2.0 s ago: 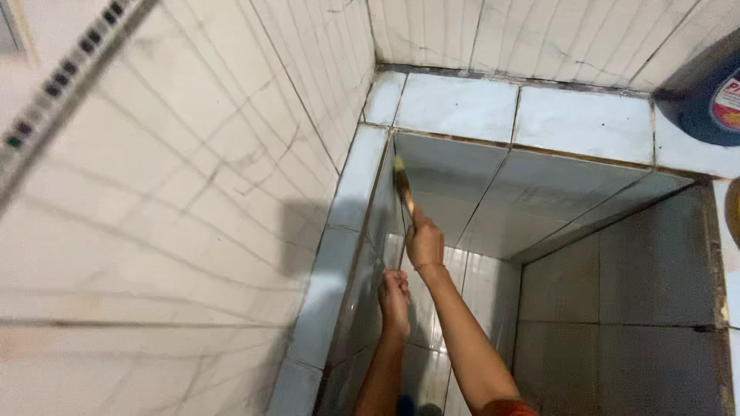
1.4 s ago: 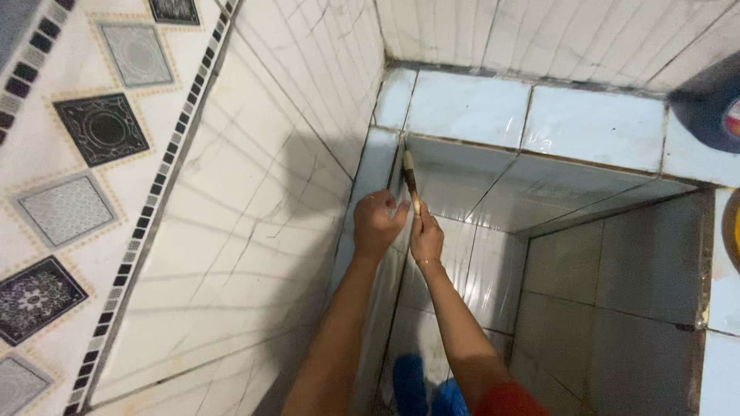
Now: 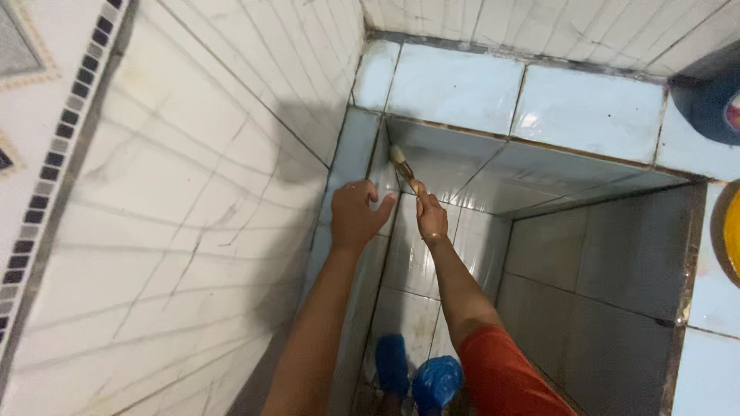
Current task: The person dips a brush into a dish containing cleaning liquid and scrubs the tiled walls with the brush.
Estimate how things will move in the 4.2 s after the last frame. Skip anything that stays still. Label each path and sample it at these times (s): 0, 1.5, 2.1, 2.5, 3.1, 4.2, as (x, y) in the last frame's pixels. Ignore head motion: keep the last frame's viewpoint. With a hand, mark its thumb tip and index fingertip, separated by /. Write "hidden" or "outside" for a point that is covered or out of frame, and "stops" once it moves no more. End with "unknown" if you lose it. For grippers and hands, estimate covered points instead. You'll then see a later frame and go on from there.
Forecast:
wooden-handled paintbrush: (408, 174) (404, 179) (407, 180) (418, 166) (407, 178) (463, 220)
right hand: (419, 200)/(420, 182) (411, 194)/(410, 182) (420, 198)/(420, 195) (427, 201)/(430, 187) (414, 199)/(419, 184) (465, 248)/(469, 236)

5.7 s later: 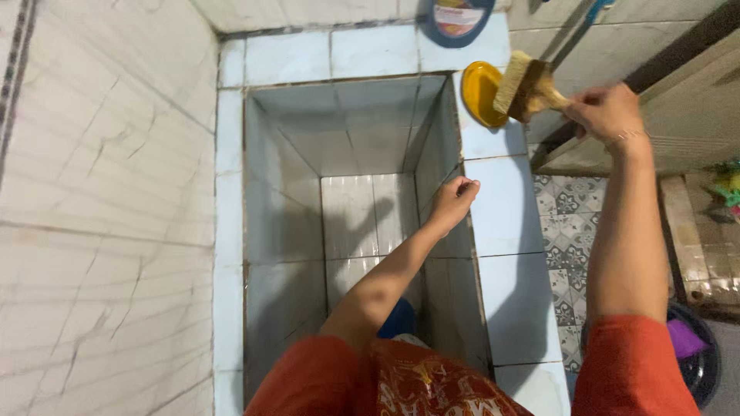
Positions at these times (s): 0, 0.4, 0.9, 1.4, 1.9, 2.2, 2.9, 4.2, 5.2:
wooden-handled paintbrush: (539, 92) (512, 83) (503, 73) (431, 106) (360, 139) (304, 195) (298, 174) (297, 169) (311, 183)
left hand: (479, 182)/(476, 190) (481, 149)/(479, 157) (449, 140)/(449, 147) (436, 141)/(438, 148) (334, 216)/(340, 220) (303, 228)/(309, 229) (301, 227)/(308, 231) (302, 209)/(309, 211) (305, 210)/(313, 214)
right hand: (570, 109)/(569, 109) (538, 72)/(544, 80) (512, 39)/(514, 30) (506, 49)/(511, 43) (384, 165)/(385, 164) (312, 209)/(310, 198) (307, 195)/(308, 185) (304, 185)/(304, 173) (311, 190)/(316, 191)

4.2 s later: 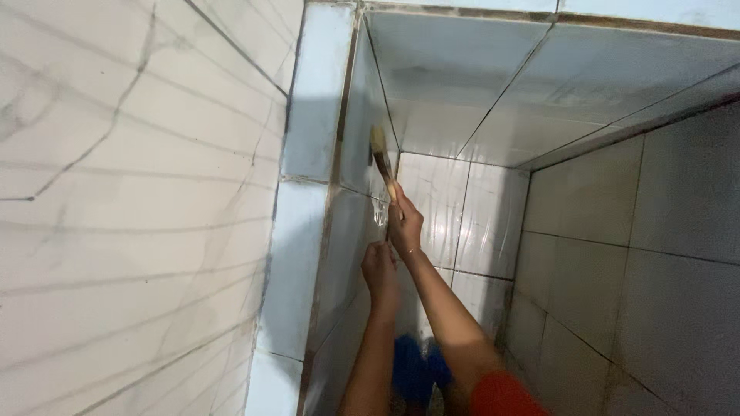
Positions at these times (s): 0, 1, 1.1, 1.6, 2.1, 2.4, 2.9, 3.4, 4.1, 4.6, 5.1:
wooden-handled paintbrush: (386, 171) (393, 183) (391, 162) (391, 140) (388, 154) (390, 188) (389, 224) (383, 223) (388, 250) (384, 253) (380, 256)
left hand: (383, 242)/(393, 245) (387, 242)/(397, 250) (387, 242)/(396, 247) (390, 239)/(396, 242) (388, 244)/(396, 250) (387, 247)/(395, 252) (384, 276)/(394, 278) (382, 292)/(395, 298) (379, 298)/(391, 304) (379, 308)/(393, 314) (370, 311)/(389, 307)
right hand: (393, 201)/(396, 180) (391, 196)/(397, 195) (399, 194)/(402, 181) (397, 177)/(401, 159) (394, 190)/(397, 171) (394, 205)/(393, 200) (398, 255)/(399, 236) (394, 263)/(397, 243) (395, 272)/(396, 259) (394, 290)/(396, 271) (389, 291)/(392, 271)

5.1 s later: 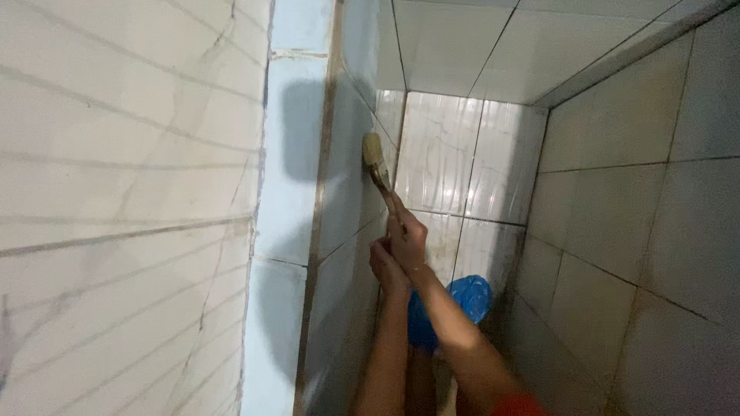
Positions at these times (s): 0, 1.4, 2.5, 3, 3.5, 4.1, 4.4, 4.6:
wooden-handled paintbrush: (382, 180) (391, 210) (391, 212) (388, 225) (389, 207) (391, 227) (383, 239) (388, 230)
left hand: (374, 243)/(393, 239) (385, 246)/(392, 245) (381, 258)/(390, 252) (382, 263)/(385, 256) (381, 260)/(399, 258) (379, 269)/(388, 260) (383, 274)/(392, 266) (383, 275)/(392, 268)
right hand: (392, 216)/(395, 196) (401, 224)/(404, 215) (403, 240)/(403, 226) (395, 242)/(396, 232) (397, 238)/(399, 223) (399, 257)/(401, 241) (394, 268)/(399, 248) (396, 260)/(398, 247)

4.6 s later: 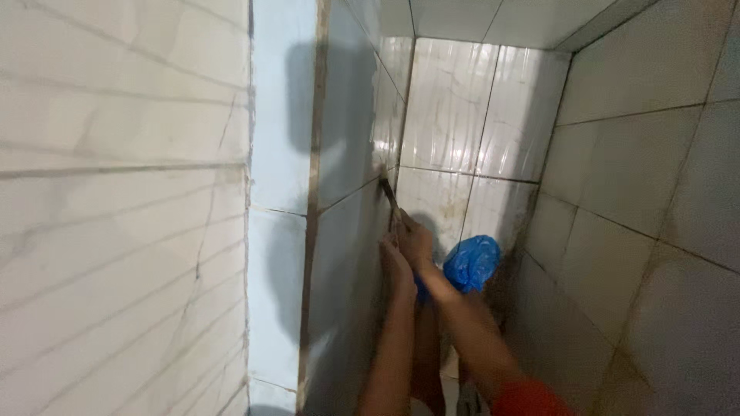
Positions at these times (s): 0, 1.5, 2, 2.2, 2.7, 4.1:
wooden-handled paintbrush: (388, 193) (389, 182) (389, 190) (408, 126) (406, 172) (387, 185)
left hand: (383, 238)/(393, 231) (375, 226)/(395, 214) (370, 231)/(392, 222) (372, 230)/(391, 219) (384, 230)/(405, 218) (367, 242)/(397, 233)
right hand: (397, 223)/(399, 210) (400, 213)/(403, 195) (403, 226)/(406, 208) (414, 155)/(416, 139) (431, 191)/(423, 200) (391, 228)/(401, 206)

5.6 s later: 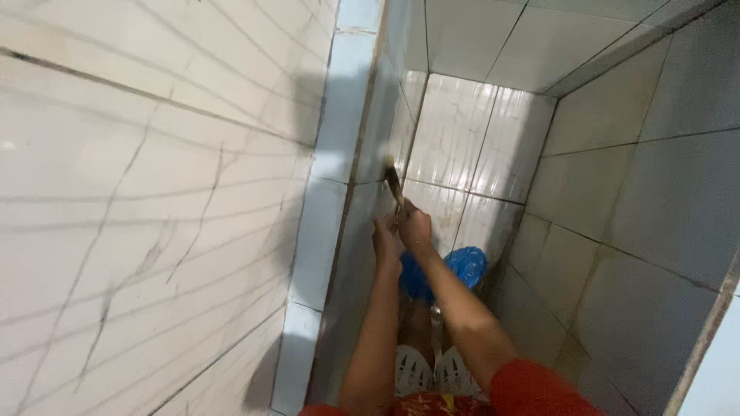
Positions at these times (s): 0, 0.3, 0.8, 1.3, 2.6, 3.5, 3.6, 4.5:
wooden-handled paintbrush: (395, 187) (393, 176) (395, 157) (399, 123) (391, 184) (390, 189) (389, 193) (390, 200)
left hand: (376, 218)/(397, 214) (373, 211)/(391, 208) (375, 205)/(396, 200) (379, 200)/(397, 197) (380, 210)/(393, 209) (383, 217)/(390, 215) (383, 216)/(389, 215) (379, 223)/(385, 223)
right hand: (399, 202)/(399, 197) (402, 198)/(400, 183) (400, 191)/(403, 174) (408, 153)/(411, 138) (399, 210)/(401, 198) (395, 215)/(396, 204) (395, 217)/(397, 206) (400, 222)/(401, 214)

